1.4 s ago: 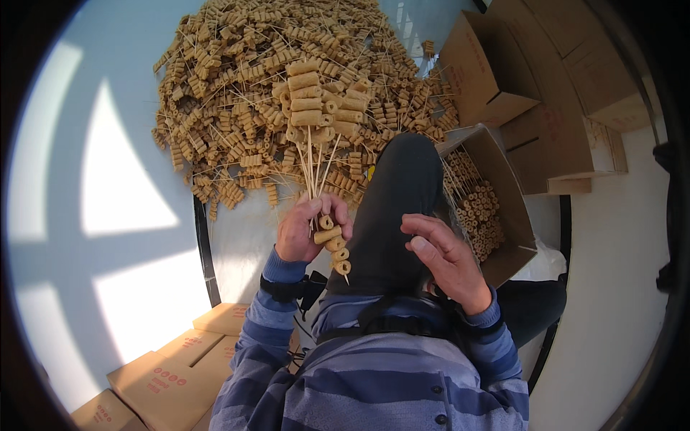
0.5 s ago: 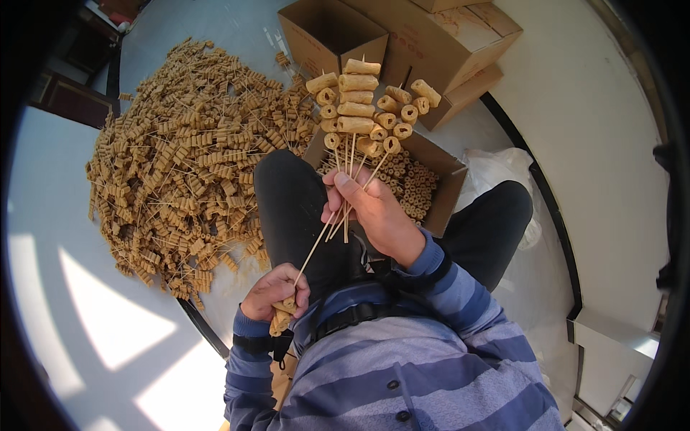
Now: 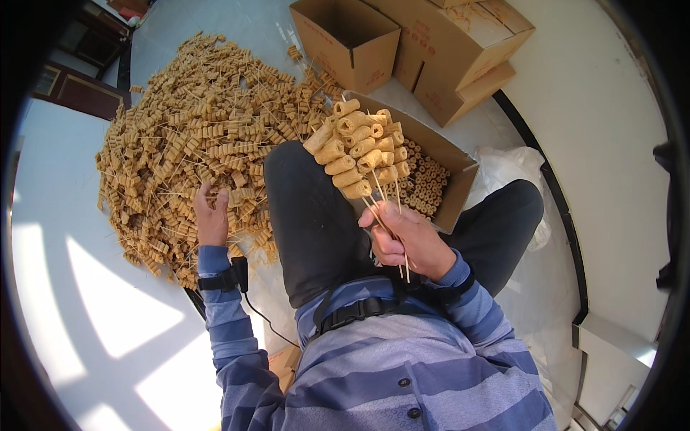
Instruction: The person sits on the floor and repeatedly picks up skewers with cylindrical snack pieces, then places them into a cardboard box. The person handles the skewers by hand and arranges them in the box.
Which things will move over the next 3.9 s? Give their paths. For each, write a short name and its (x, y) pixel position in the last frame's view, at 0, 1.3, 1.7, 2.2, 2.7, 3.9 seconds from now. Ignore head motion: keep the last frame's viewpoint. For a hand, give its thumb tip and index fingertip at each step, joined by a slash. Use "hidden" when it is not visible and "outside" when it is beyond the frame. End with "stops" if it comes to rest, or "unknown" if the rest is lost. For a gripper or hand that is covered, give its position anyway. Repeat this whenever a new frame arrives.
bunch of snack skewers: (361, 151) (332, 194) (330, 194) (327, 192) (327, 195) (327, 202)
left hand: (225, 191)/(217, 181) (255, 189)/(301, 163) (259, 186)/(308, 159) (260, 192)/(316, 151) (278, 192)/(328, 152) (281, 200)/(323, 159)
right hand: (384, 203)/(363, 224) (376, 231)/(350, 249) (366, 234)/(340, 253) (366, 232)/(341, 261) (363, 237)/(341, 263) (379, 238)/(389, 232)

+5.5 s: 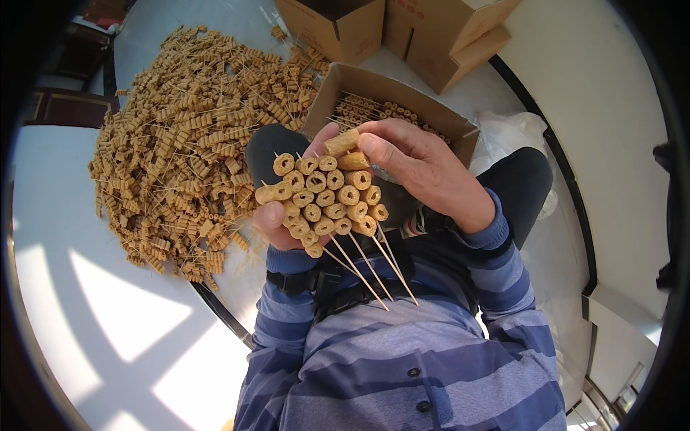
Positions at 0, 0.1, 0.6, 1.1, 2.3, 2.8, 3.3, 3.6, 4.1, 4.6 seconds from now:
bunch of snack skewers: (326, 194) (323, 195) (326, 188) (297, 158) (349, 110) (343, 136) (347, 138) (345, 138) (350, 139) (337, 140)
left hand: (264, 210)/(333, 129) (274, 209)/(331, 130) (286, 199)/(335, 121) (272, 168)/(282, 118) (248, 114)/(252, 101) (212, 190)/(205, 185) (241, 195)/(226, 192) (264, 209)/(253, 200) (284, 228)/(278, 218) (283, 235)/(277, 224)
right hand: (377, 146)/(368, 144) (359, 135)/(349, 147) (356, 144)/(355, 135) (287, 216)/(327, 126) (346, 135)/(365, 90) (348, 154)/(356, 114) (343, 156)/(354, 116) (346, 145)/(352, 118) (363, 150)/(348, 119) (357, 144)/(341, 118)

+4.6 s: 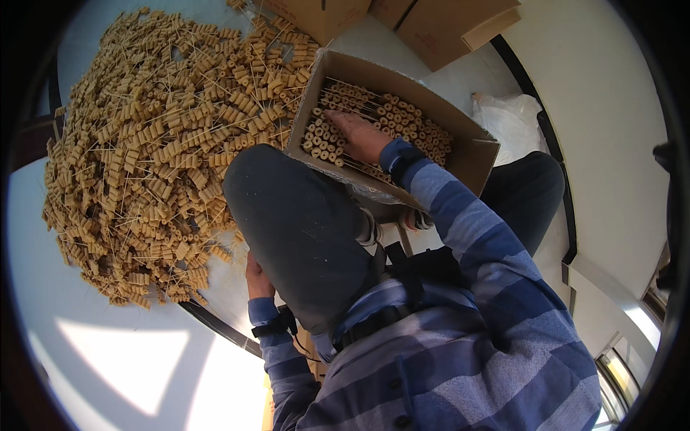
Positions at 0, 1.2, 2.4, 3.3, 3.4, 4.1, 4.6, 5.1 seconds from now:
bunch of snack skewers: hidden hidden hidden hidden hidden (191, 228) (151, 238) (120, 238)
right hand: (349, 142)/(327, 111) (348, 134)/(339, 119) (422, 134)/(417, 112) (425, 152)/(412, 131) (428, 157)/(416, 138) (409, 162)/(400, 145) (408, 185)/(397, 166) (350, 260)/(329, 230)

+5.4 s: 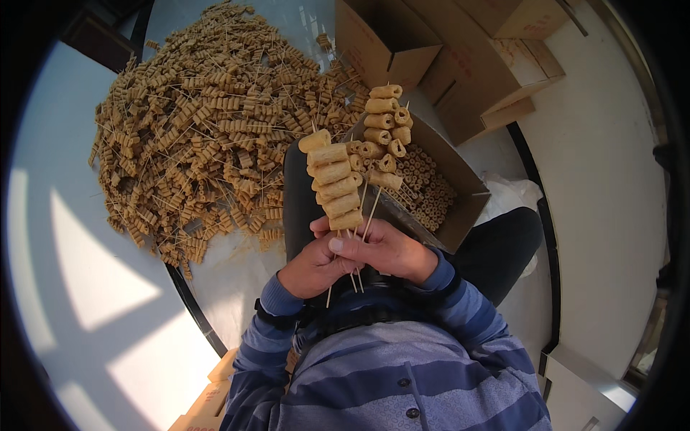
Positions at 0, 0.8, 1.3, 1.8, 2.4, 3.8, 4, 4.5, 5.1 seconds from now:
bunch of snack skewers: (358, 156) (399, 196) (371, 186) (370, 202) (291, 185) (329, 196) (344, 191) (342, 196) (344, 190)
left hand: (359, 257)/(367, 255) (326, 175)/(346, 153) (279, 174)/(312, 138) (293, 189)/(331, 143) (257, 187)/(294, 141) (296, 200)/(327, 157) (306, 199)/(336, 154) (308, 199)/(352, 154) (323, 199)/(347, 149)
right hand: (337, 244)/(320, 231) (389, 238)/(356, 247) (414, 237)/(392, 249) (401, 270)/(390, 306) (405, 226)/(389, 244) (404, 225)/(402, 233) (404, 229)/(389, 243) (392, 243)/(371, 263) (374, 244)/(402, 166)

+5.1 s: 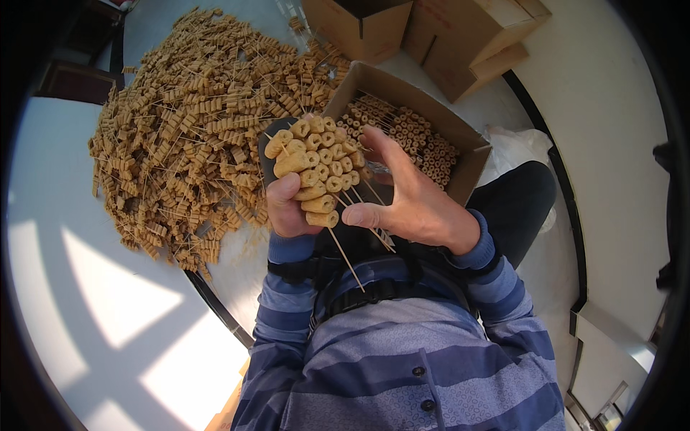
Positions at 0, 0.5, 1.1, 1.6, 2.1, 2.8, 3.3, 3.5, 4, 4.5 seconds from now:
bunch of snack skewers: (316, 167) (343, 158) (348, 153) (350, 139) (412, 89) (394, 109) (371, 104) (367, 105) stops
left hand: (290, 181)/(315, 124) (322, 174)/(354, 124) (316, 158)/(351, 125) (323, 150)/(350, 118) (338, 88)/(334, 74) (360, 143)/(359, 130) (357, 145)/(362, 134) (357, 145)/(364, 132) (357, 145)/(362, 132) (351, 131)/(351, 120)
right hand: (350, 219)/(376, 131) (334, 213)/(333, 111) (330, 206)/(369, 93) (340, 176)/(364, 122) (403, 112)/(438, 68) (395, 134)/(413, 91) (377, 126)/(385, 86) (375, 125)/(381, 87) (374, 125)/(382, 94) (375, 121)/(381, 96)

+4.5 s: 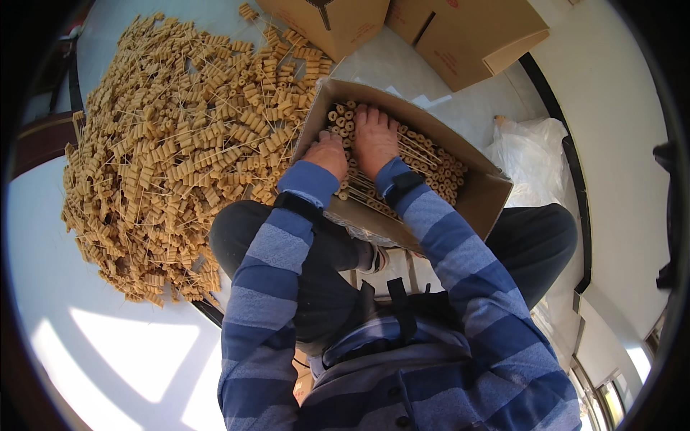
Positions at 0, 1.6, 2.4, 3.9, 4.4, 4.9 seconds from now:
left hand: (331, 158)/(330, 140) (300, 153)/(301, 129) (303, 151)/(303, 129) (317, 153)/(319, 139) (312, 169)/(304, 156) (311, 165)/(307, 150)
right hand: (361, 136)/(365, 103) (380, 138)/(385, 130) (380, 165)/(384, 161) (386, 160)/(393, 158) (384, 159)/(385, 155) (368, 162)/(378, 158)

